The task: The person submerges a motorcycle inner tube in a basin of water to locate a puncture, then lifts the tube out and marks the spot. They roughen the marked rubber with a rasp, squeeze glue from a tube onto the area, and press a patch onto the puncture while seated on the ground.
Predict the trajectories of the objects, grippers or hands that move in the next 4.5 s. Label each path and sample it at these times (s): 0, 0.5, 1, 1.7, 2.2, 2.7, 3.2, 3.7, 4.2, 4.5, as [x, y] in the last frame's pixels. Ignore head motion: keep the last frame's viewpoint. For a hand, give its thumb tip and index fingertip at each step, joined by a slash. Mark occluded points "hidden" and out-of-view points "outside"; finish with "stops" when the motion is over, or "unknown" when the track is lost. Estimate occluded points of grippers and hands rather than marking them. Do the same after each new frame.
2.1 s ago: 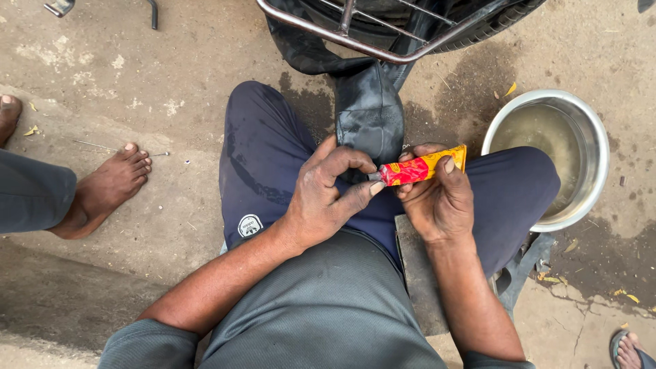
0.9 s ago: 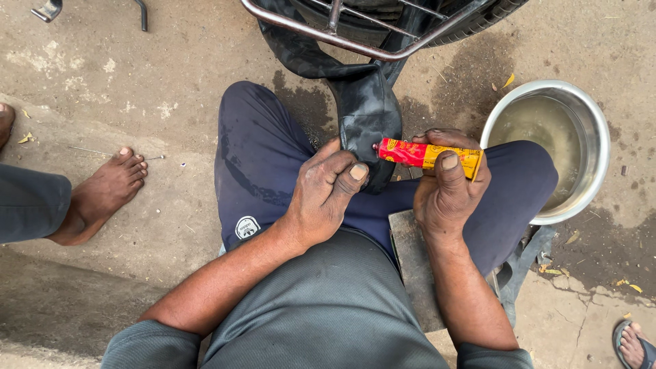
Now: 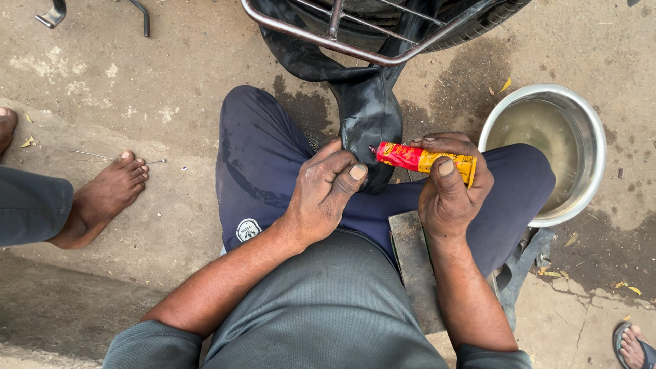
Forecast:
red and yellow glue tube: [424, 161] [417, 163] [415, 163] [422, 177] [435, 178] [394, 182] [394, 177] [396, 177] [393, 180] [490, 156]
small black glue cap: hidden hidden hidden [366, 173] hidden hidden hidden hidden hidden [430, 171]
left hand: [365, 169]/[355, 183] [361, 170]/[354, 181] [362, 170]/[354, 180] [372, 175]/[362, 168] [338, 156]/[338, 115] [342, 166]/[341, 118] [343, 165]/[337, 113] [348, 165]/[339, 110] [342, 164]/[335, 110] [359, 178]/[354, 135]
right hand: [444, 164]/[432, 145] [428, 165]/[423, 146] [420, 163]/[419, 146] [447, 183]/[429, 167] [422, 168]/[411, 142] [362, 191]/[370, 150] [351, 207]/[368, 145] [356, 206]/[367, 146] [361, 210]/[374, 156] [530, 146]/[503, 138]

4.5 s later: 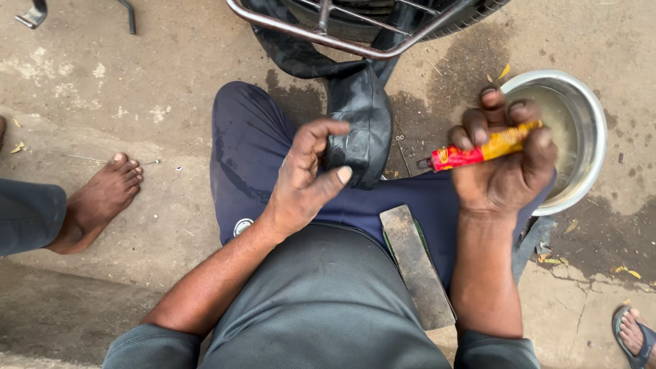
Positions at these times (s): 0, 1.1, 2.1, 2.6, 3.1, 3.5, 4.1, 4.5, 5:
red and yellow glue tube: [485, 147] [444, 148] [421, 145] [444, 163] [414, 165] [454, 175] [394, 190] [397, 180] [393, 183]
small black glue cap: [423, 164] hidden hidden [359, 170] [360, 169] hidden hidden hidden hidden
left hand: [351, 174]/[345, 129] [348, 178]/[351, 185] [353, 183]/[354, 185] [359, 179]/[358, 171] [367, 180]/[359, 166] [351, 167]/[342, 114] [350, 172]/[342, 117] [347, 173]/[339, 114] [350, 171]/[344, 111]
right hand: [526, 135]/[498, 128] [492, 141]/[461, 129] [456, 137]/[444, 114] [487, 168]/[468, 135] [458, 154]/[429, 143] [432, 145]/[432, 136] [352, 204]/[364, 149] [357, 203]/[366, 144] [359, 204]/[365, 147]

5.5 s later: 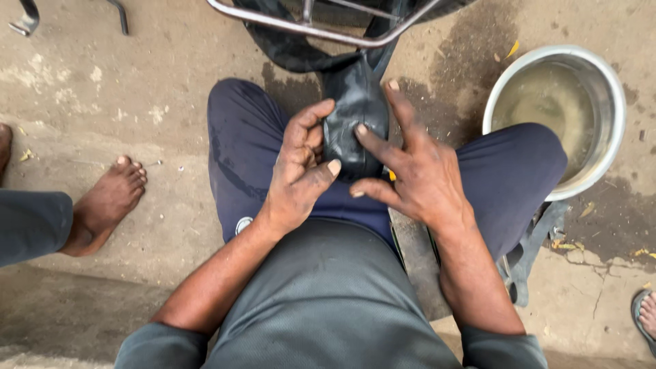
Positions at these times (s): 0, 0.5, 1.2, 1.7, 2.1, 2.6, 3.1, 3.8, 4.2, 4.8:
black rubber inner tube: [356, 99] [352, 99] [342, 107] [341, 115] [336, 108] [322, 108] [326, 105] [336, 112] stops
red and yellow glue tube: [393, 175] [417, 142] [406, 148] [403, 152] [413, 156] [387, 141] [390, 134] [398, 136] [403, 140] [401, 140]
left hand: [338, 167]/[329, 106] [334, 156]/[313, 98] [323, 144]/[331, 124] [323, 150]/[340, 133] [317, 149]/[334, 126] [299, 151]/[329, 126] [297, 153]/[324, 131] [320, 154]/[338, 130] stops
right hand: [351, 196]/[362, 139] [383, 137]/[397, 133] [372, 140]/[382, 146] [366, 148]/[377, 148] [382, 146]/[387, 151] [362, 146]/[374, 147] [369, 147]/[385, 150] [357, 134]/[379, 141] [360, 131]/[381, 137] [362, 127]/[385, 134]

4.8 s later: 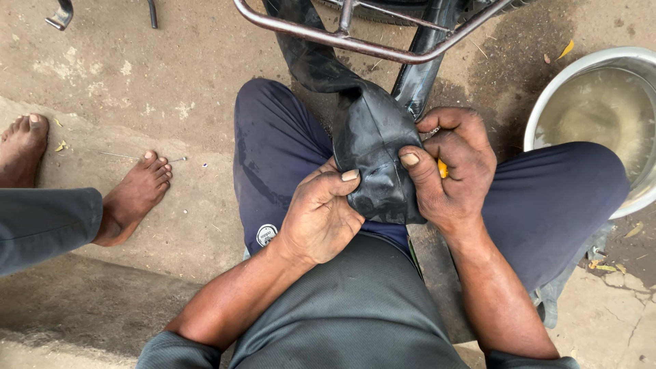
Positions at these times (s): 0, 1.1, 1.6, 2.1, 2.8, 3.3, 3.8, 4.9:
black rubber inner tube: [373, 133] [384, 127] [373, 124] [306, 131] [311, 141] [312, 145] [329, 145] [386, 120]
red and yellow glue tube: [443, 169] hidden [458, 256] [610, 296] [468, 286] [468, 286] [468, 286] hidden
left hand: [354, 175]/[373, 150] [359, 143]/[371, 135] [335, 136]/[349, 129] [277, 112]/[294, 93] [280, 113]/[306, 86] [281, 113]/[313, 84] [298, 125]/[319, 87] [363, 151]/[373, 126]
right hand: [399, 150]/[423, 157] [436, 129]/[449, 114] [470, 208]/[451, 166] [566, 281]/[574, 280] [478, 296]/[496, 290] [485, 294]/[493, 300] [492, 284]/[488, 286] [480, 167]/[486, 145]

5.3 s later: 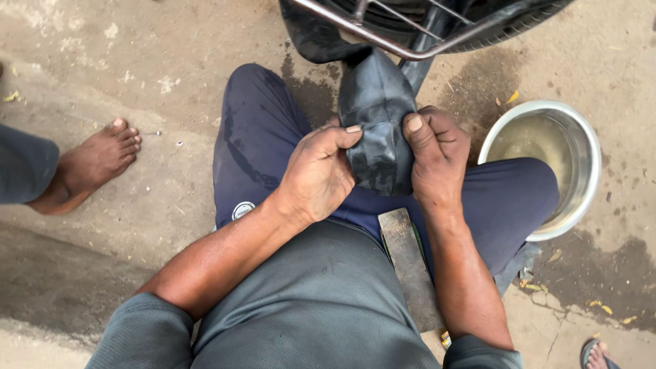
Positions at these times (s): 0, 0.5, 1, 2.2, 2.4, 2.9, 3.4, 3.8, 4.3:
black rubber inner tube: [376, 105] [370, 108] [373, 106] [392, 92] [394, 89] [396, 91] [395, 98] stops
left hand: [354, 132]/[369, 121] [349, 135]/[374, 134] [350, 133]/[370, 123] [383, 194]/[380, 175] [383, 185]/[383, 172] [384, 186]/[383, 174] [380, 186]/[380, 178] [381, 192]/[379, 180] [385, 193]/[383, 181]
right hand: [411, 122]/[410, 141] [402, 123]/[404, 132] [404, 121]/[409, 133] [391, 189]/[398, 197] [382, 187]/[399, 182] [398, 185]/[414, 174] [398, 185]/[407, 173] [399, 184]/[400, 172] [402, 186]/[409, 175]

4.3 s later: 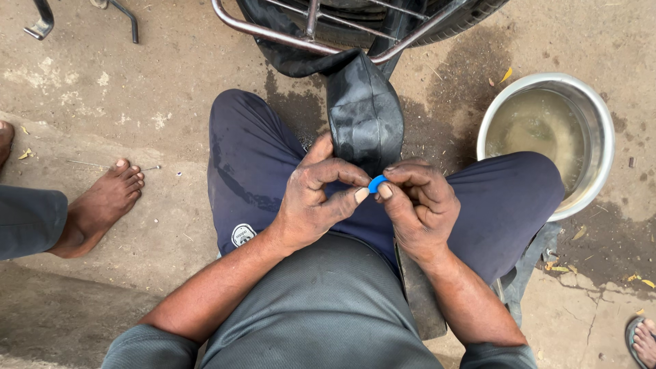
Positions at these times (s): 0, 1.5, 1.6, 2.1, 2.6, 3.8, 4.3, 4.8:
small round repair patch: [376, 184] [371, 176] [372, 176] [372, 182] [372, 182] [378, 151] stops
blue patch backing film: [376, 184] [371, 178] [372, 177] [373, 182] [407, 171] hidden hidden hidden
left hand: [367, 197]/[366, 185] [356, 183]/[357, 174] [358, 183]/[359, 175] [361, 189]/[365, 179] [359, 185]/[361, 176] [361, 205]/[345, 198] stops
right hand: [386, 187]/[391, 175] [408, 172]/[414, 157] [395, 179]/[400, 166] [384, 176]/[388, 171] [416, 164]/[407, 167] [381, 164]/[385, 159] [375, 165]/[378, 156] [372, 151]/[377, 134]

